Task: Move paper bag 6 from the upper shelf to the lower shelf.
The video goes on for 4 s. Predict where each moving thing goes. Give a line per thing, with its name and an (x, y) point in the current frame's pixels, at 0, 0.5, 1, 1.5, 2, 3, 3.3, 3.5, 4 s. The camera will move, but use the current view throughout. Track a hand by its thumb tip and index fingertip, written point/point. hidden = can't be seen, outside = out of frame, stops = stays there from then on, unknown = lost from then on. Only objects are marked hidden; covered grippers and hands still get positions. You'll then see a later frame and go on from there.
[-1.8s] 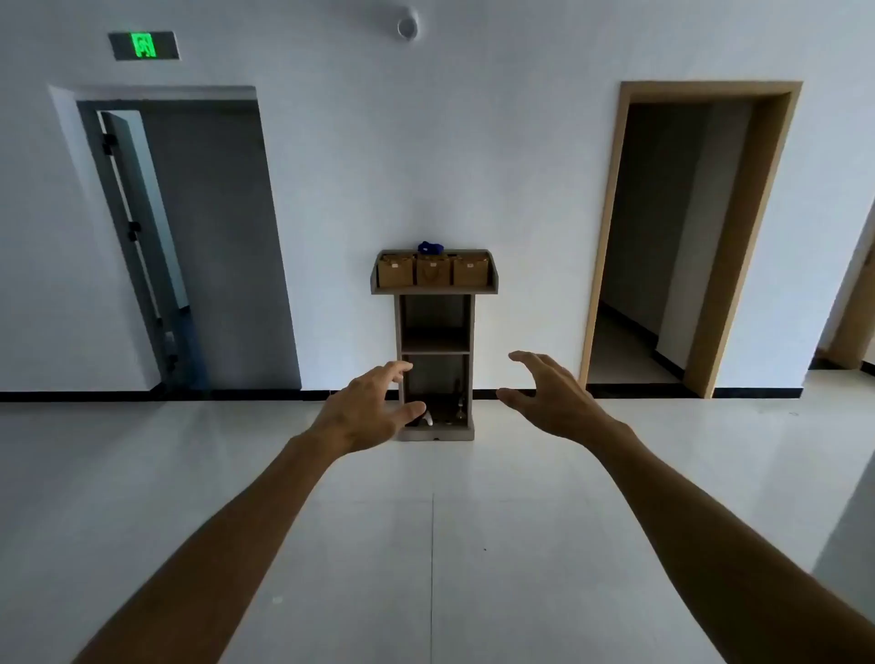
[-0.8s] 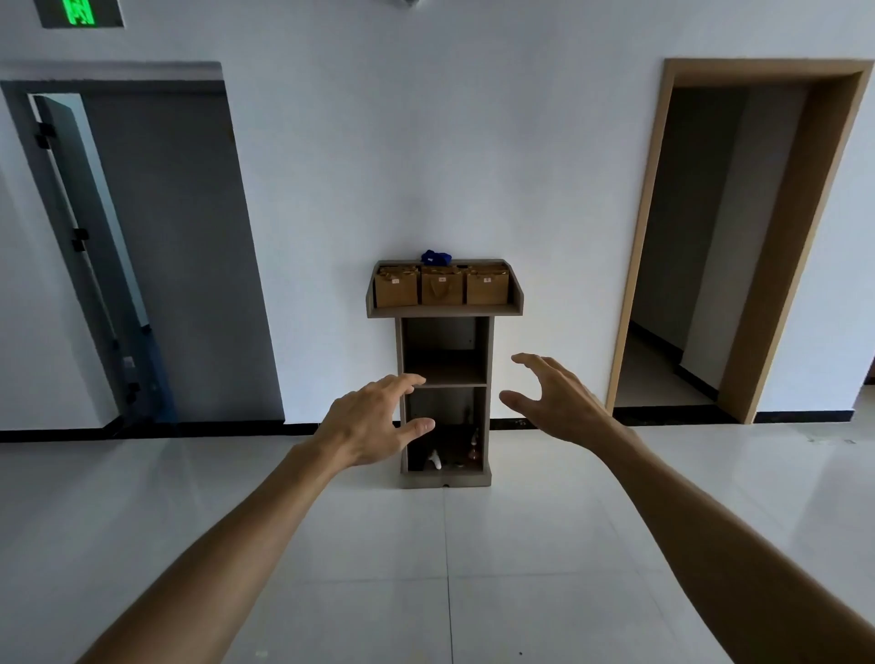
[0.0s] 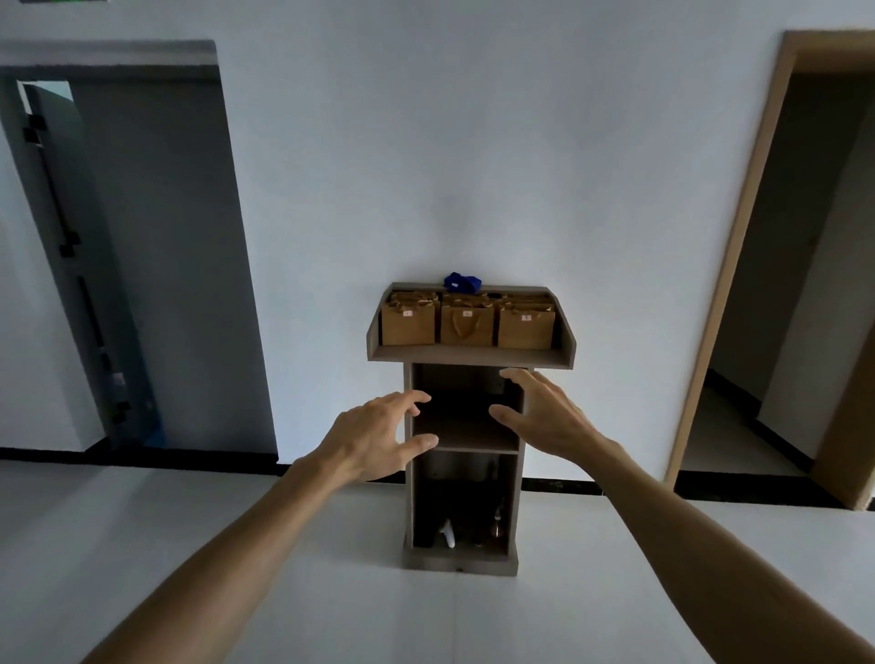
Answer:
left hand: (435, 435)/(428, 393) (404, 351)/(404, 331) (421, 326)/(421, 314) (418, 308)/(417, 301) (401, 294)/(402, 288) (394, 293)/(401, 288) (393, 298)/(400, 294) (394, 296)/(400, 297) (393, 299)/(399, 303)
right hand: (490, 406)/(503, 369) (445, 340)/(455, 321) (452, 319)/(459, 305) (442, 304)/(444, 294) (423, 301)/(423, 296) (423, 304)/(420, 306) (427, 293)/(426, 292) (428, 300)/(427, 298) (427, 307)/(428, 304)

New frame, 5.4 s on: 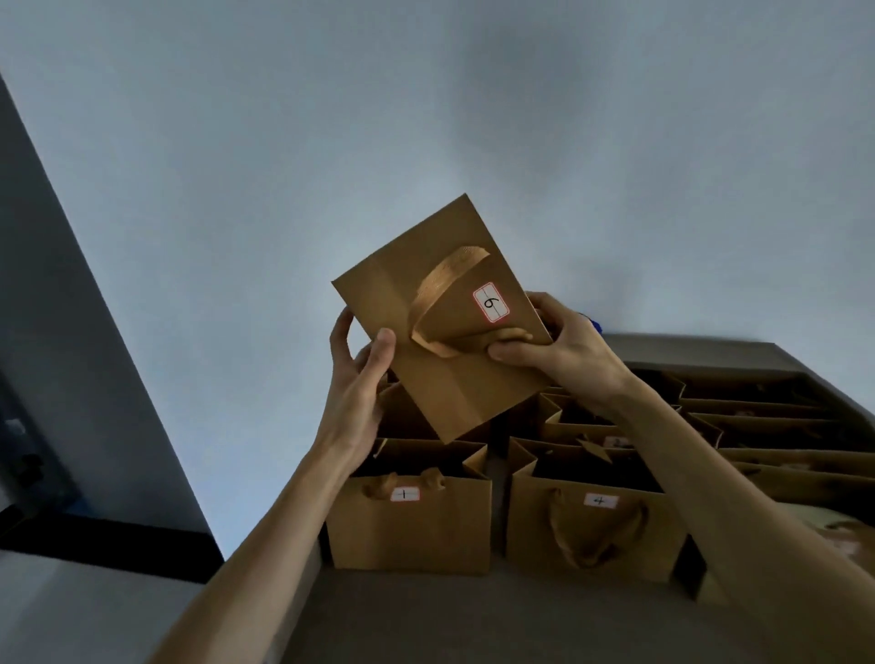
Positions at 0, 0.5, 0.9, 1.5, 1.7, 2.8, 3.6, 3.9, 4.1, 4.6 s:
brown paper bag labeled 6: (440, 320) (499, 354) (630, 448) outside outside outside outside outside outside outside
left hand: (396, 335)/(364, 302) (446, 339)/(451, 330) (552, 421)/(605, 421) outside outside outside outside outside outside outside
right hand: (494, 347)/(502, 295) (572, 392)/(598, 327) (727, 503)/(803, 426) outside outside outside outside outside outside outside

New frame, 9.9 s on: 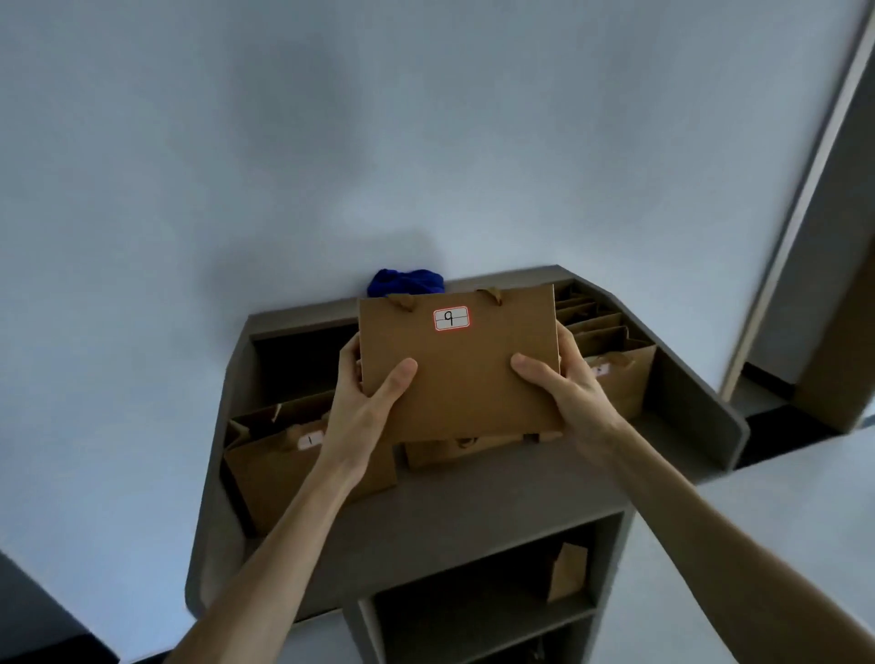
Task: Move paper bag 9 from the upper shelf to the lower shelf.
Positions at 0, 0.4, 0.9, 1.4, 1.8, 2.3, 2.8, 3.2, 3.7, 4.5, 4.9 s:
brown paper bag labeled 9: (461, 363) (604, 498) outside (577, 653) (529, 632) (502, 611) (508, 576) (510, 560) (528, 585) stops
left hand: (422, 367)/(378, 330) (555, 500)/(488, 427) outside/(570, 576) (542, 652)/(525, 597) (501, 618)/(496, 584) (474, 593)/(455, 568) (493, 577)/(485, 561) (494, 557)/(490, 540) (513, 623)/(511, 622) (596, 559)/(595, 557) (556, 493)/(558, 488)
right hand: (510, 359)/(531, 317) (669, 507)/(670, 430) outside/(725, 608) outside/(633, 620) (550, 660)/(586, 610) (523, 645)/(560, 607) (540, 618)/(538, 606) (539, 600)/(529, 581) (543, 609)/(547, 594) (645, 478)/(643, 467) (620, 410)/(615, 403)

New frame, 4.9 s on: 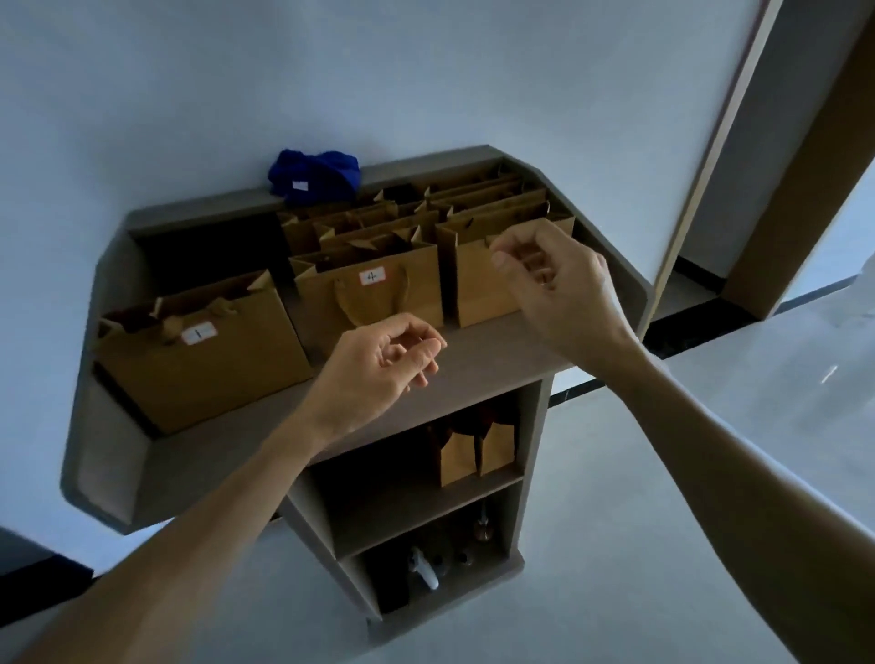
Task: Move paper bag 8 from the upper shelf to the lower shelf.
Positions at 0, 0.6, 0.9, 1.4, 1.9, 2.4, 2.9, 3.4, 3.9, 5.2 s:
left hand: (436, 348)/(442, 345) (315, 204)/(322, 204) (315, 247)/(320, 240) (310, 237)/(319, 240) (332, 224)/(331, 217) (342, 242)/(346, 241) (316, 263)/(328, 261) (322, 254)/(329, 254) (300, 210)/(300, 203) (310, 213)/(309, 203)
right hand: (498, 256)/(493, 249) (417, 203)/(408, 197) (376, 220)/(375, 211) (369, 251)/(363, 241) (374, 269)/(371, 267) (378, 207)/(373, 207) (385, 216)/(382, 219) (381, 213)/(378, 220) (375, 190)/(368, 187) (408, 180)/(404, 183)

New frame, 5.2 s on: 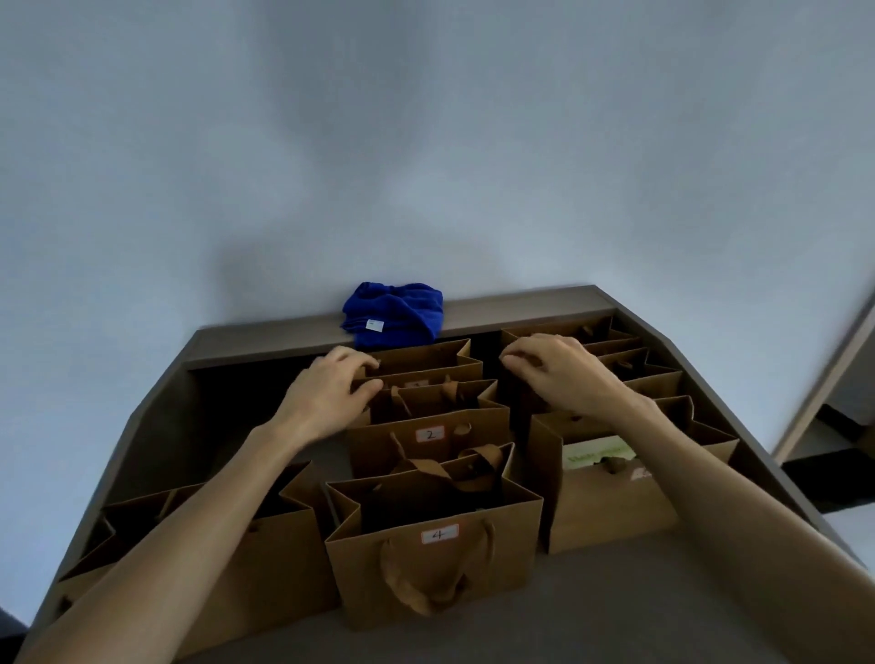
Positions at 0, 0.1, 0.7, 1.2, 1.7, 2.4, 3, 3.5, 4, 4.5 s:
brown paper bag labeled 8: (622, 486) (622, 486) (622, 486) (642, 491) (640, 507) (619, 503) (621, 485) (626, 469) (676, 369) (605, 391)
left hand: (380, 380)/(381, 361) (405, 374)/(407, 358) (619, 474)/(612, 450) (605, 460)/(600, 453) (580, 489)/(580, 488) (587, 464)/(586, 398) (614, 419)/(597, 368) (614, 397)/(592, 357) (645, 366)/(588, 316) (544, 377)/(504, 341)
right hand: (506, 359)/(499, 355) (548, 362)/(537, 359) (681, 454)/(669, 451) (669, 440)/(661, 439) (684, 493)/(671, 440) (645, 524)/(663, 463) (683, 464)/(686, 454) (714, 441)/(706, 448) (800, 336)/(774, 351) (729, 351)/(697, 331)

